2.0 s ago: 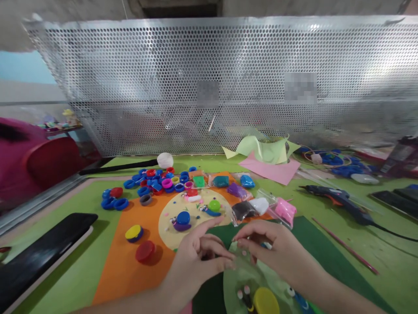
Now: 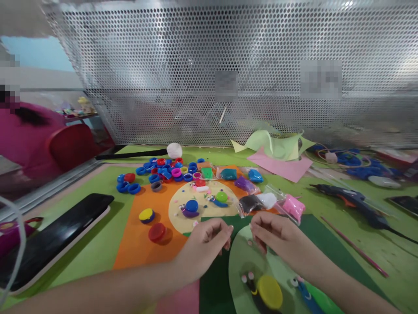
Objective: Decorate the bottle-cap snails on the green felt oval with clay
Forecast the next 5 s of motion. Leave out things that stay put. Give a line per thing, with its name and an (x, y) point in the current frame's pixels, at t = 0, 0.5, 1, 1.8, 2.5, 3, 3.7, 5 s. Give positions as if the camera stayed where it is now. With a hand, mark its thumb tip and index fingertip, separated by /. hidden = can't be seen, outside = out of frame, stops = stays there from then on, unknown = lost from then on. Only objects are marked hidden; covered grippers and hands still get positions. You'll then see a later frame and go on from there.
left hand: (234, 224)/(229, 243) (242, 244)/(241, 245) (238, 232)/(242, 247) (241, 238)/(239, 241) (244, 251)/(259, 260) (245, 264)/(271, 270) (257, 289)/(281, 278) (262, 288)/(275, 272)
right hand: (248, 223)/(257, 240) (249, 236)/(251, 247) (252, 234)/(252, 244) (251, 248)/(243, 219) (247, 253)/(239, 230) (251, 263)/(242, 223) (258, 271)/(238, 228) (261, 270)/(242, 230)

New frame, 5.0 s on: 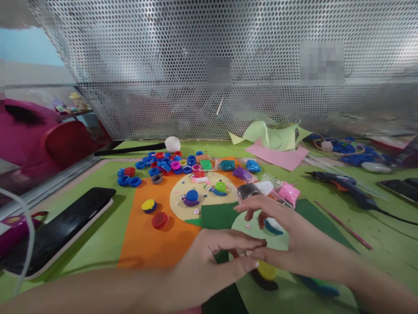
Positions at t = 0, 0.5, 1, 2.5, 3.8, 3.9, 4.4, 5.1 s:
left hand: (257, 260)/(268, 246) (256, 255)/(254, 242) (252, 254)/(253, 245) (247, 230)/(254, 235) (237, 252)/(240, 247) (235, 254)/(240, 248) (239, 254)/(241, 257) (240, 249)/(242, 254)
right hand: (256, 247)/(239, 213) (254, 236)/(243, 206) (248, 241)/(239, 212) (253, 213)/(242, 204) (262, 235)/(250, 227) (262, 239)/(247, 229) (261, 245)/(244, 234) (259, 242)/(245, 237)

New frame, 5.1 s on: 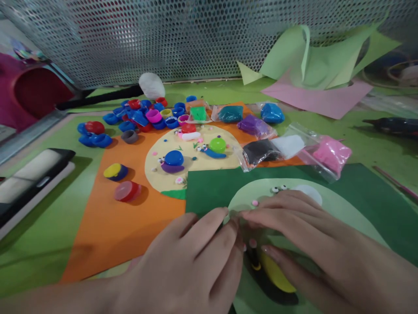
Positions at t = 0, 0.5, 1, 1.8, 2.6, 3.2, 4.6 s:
left hand: (231, 253)/(236, 243) (232, 244)/(238, 239) (232, 253)/(237, 246) (231, 246)/(239, 237) (226, 242)/(237, 228) (218, 247)/(233, 241) (212, 258)/(229, 236)
right hand: (268, 239)/(243, 227) (271, 240)/(244, 227) (270, 239)/(242, 229) (271, 246)/(242, 235) (281, 251)/(239, 226) (279, 261)/(239, 218) (268, 271)/(229, 211)

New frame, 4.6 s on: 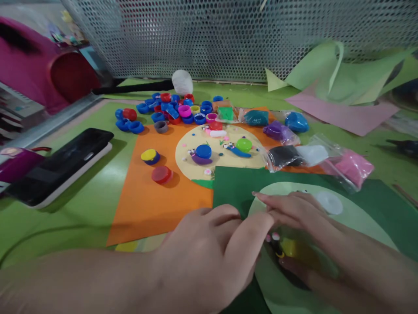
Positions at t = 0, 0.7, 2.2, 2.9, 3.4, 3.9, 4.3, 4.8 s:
left hand: (245, 238)/(264, 221) (247, 241)/(264, 215) (248, 248)/(270, 229) (247, 249)/(270, 232) (252, 251)/(274, 233) (253, 255)/(275, 235) (255, 252)/(276, 235) (255, 249)/(274, 232)
right hand: (289, 260)/(261, 201) (295, 259)/(265, 200) (292, 248)/(264, 195) (295, 248)/(265, 200) (295, 250)/(267, 200) (294, 249)/(266, 198) (296, 249)/(266, 200) (299, 250)/(267, 204)

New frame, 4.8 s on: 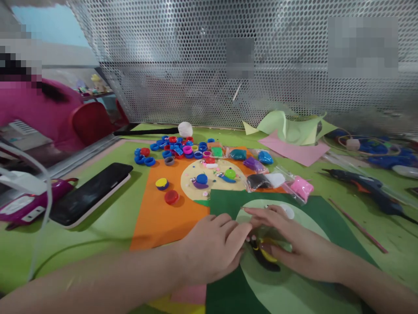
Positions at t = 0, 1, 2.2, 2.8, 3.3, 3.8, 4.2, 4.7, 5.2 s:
right hand: (268, 244)/(245, 211) (267, 240)/(244, 212) (264, 239)/(243, 218) (265, 239)/(243, 217) (264, 237)/(243, 219) (264, 237)/(242, 220) (264, 237)/(241, 218) (268, 228)/(244, 213) (273, 219)/(252, 205)

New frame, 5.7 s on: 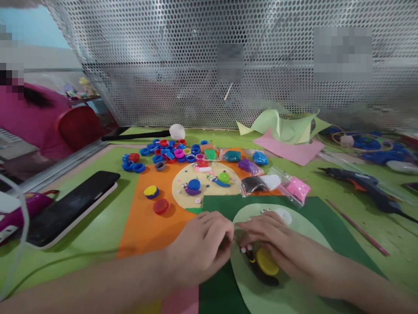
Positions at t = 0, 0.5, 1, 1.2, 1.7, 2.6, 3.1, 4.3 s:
plastic bag of black clay: (253, 184) (253, 184) (253, 184) (253, 184) (253, 184) (242, 208) (250, 225) (249, 236)
left hand: (225, 239)/(231, 244) (226, 235)/(230, 227) (227, 230)/(230, 223) (223, 229)/(230, 223) (222, 224)/(229, 221) (215, 209)/(218, 205) (223, 222)/(229, 218) (224, 226)/(224, 187)
right hand: (267, 246)/(238, 230) (265, 248)/(236, 231) (271, 249)/(236, 230) (272, 252)/(234, 235) (273, 207)/(259, 190) (251, 214)/(242, 199) (261, 230)/(246, 215) (261, 238)/(248, 226)

